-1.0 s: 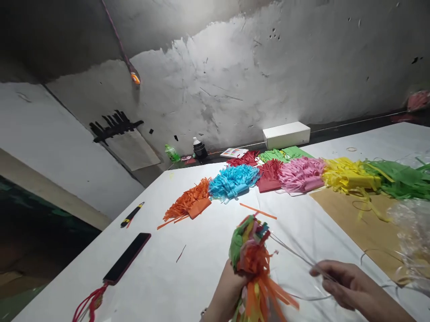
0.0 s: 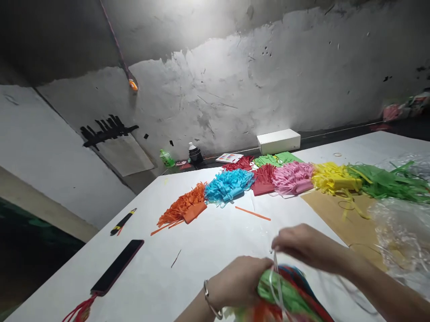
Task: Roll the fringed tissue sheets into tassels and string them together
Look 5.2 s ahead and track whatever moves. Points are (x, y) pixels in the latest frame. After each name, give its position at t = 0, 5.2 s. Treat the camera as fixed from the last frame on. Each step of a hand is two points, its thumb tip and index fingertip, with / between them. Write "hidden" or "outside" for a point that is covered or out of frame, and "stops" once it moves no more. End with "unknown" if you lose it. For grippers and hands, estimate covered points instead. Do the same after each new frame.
right hand: (283, 253)/(279, 260) outside

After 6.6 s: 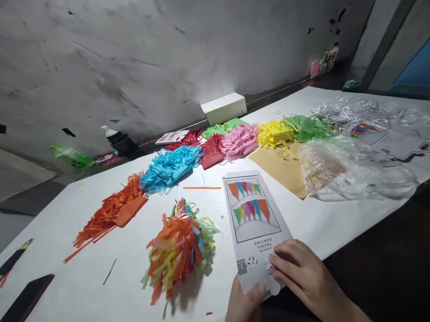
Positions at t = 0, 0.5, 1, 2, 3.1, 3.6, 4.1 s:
white tassel bunting packaging card: (255, 228) (261, 229) (259, 226) (257, 227) hidden hidden (260, 240)
left hand: (264, 280)/(266, 252) (257, 273)/(261, 269) (260, 265)/(259, 262) (258, 264)/(256, 264) unknown
right hand: (279, 267)/(270, 260) (276, 253)/(269, 253) (269, 261)/(261, 262) (265, 260)/(259, 260) unknown

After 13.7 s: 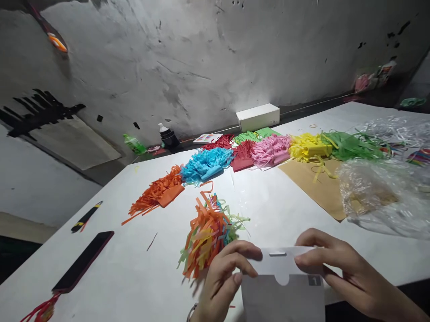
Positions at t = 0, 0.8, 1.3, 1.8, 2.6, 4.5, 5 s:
white tassel bunting packaging card: (284, 291) (289, 303) (292, 307) (288, 304) (285, 298) (269, 206) (269, 206)
left hand: (247, 273)/(258, 281) (259, 264)/(257, 236) (258, 266)/(257, 240) (255, 253)/(261, 263) (243, 251)/(250, 275) unknown
right hand: (317, 270)/(299, 267) (286, 255)/(273, 252) (286, 259)/(285, 254) (289, 265)/(315, 280) (312, 259)/(311, 279) (337, 199)/(323, 190) (362, 208)/(352, 205)

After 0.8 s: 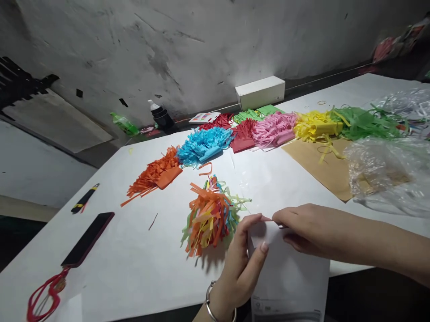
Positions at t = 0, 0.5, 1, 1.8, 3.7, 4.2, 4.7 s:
white tassel bunting packaging card: (290, 277) (293, 280) (290, 279) (288, 274) (273, 187) stops
tan sticker backing sheet: (326, 165) (326, 165) (326, 165) (326, 165) (326, 165) (330, 165) (333, 158)
left hand: (263, 245)/(261, 218) (262, 246)/(261, 221) (260, 236)/(266, 244) (247, 234)/(254, 255) unknown
right hand: (291, 235)/(277, 232) (292, 240)/(291, 235) (297, 246)/(324, 262) (324, 242)/(318, 260) (344, 179)/(329, 171) (370, 188)/(359, 186) (371, 190)/(359, 191)

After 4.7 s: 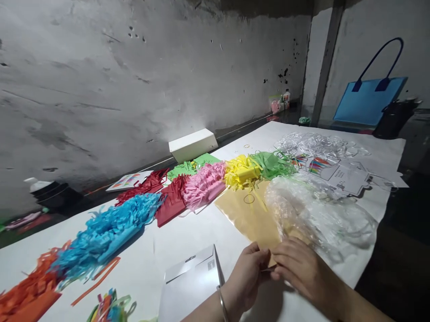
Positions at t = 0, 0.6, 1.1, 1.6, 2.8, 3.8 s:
white tassel bunting packaging card: (190, 288) (190, 288) (190, 288) (190, 288) (190, 288) outside
tan sticker backing sheet: (252, 219) (261, 230) (261, 226) (259, 227) (256, 233) (256, 233)
left hand: (275, 248)/(273, 252) (259, 268)/(261, 258) (262, 273)/(257, 253) (258, 259)/(256, 253) (228, 273)/(225, 250) outside
right hand: (284, 258)/(277, 260) (304, 242)/(297, 240) (260, 266)/(254, 269) (260, 259)/(258, 271) (276, 270)/(278, 269) outside

